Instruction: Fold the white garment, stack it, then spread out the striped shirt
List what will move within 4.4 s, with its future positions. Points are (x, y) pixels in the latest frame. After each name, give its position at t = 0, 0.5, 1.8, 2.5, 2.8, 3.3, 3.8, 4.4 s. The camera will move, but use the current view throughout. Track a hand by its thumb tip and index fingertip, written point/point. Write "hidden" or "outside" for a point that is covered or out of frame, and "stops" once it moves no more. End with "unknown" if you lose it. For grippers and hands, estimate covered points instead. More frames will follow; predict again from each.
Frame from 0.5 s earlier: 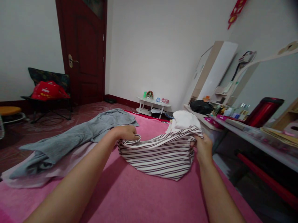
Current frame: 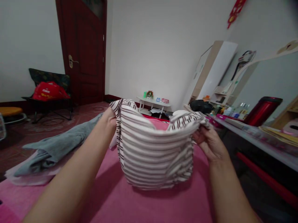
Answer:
black-and-white striped shirt: (156, 154) (155, 149) (159, 139) (147, 167) (146, 168) (146, 171) (150, 173) (147, 173)
right hand: (198, 130)/(199, 122) (174, 150)/(179, 154) (205, 129)/(200, 133) unknown

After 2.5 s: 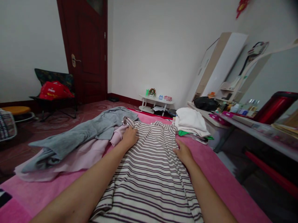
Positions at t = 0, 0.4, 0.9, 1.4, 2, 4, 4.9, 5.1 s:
black-and-white striped shirt: (150, 164) (150, 166) (150, 168) (153, 170) (151, 170) (154, 160) (149, 159) (149, 159)
left hand: (138, 137)/(138, 132) (130, 137)/(135, 135) (137, 134)/(137, 123) (138, 135)/(136, 125) (138, 125)/(140, 120) (109, 177)/(123, 179) (114, 191)/(125, 183) (155, 146)/(157, 145)

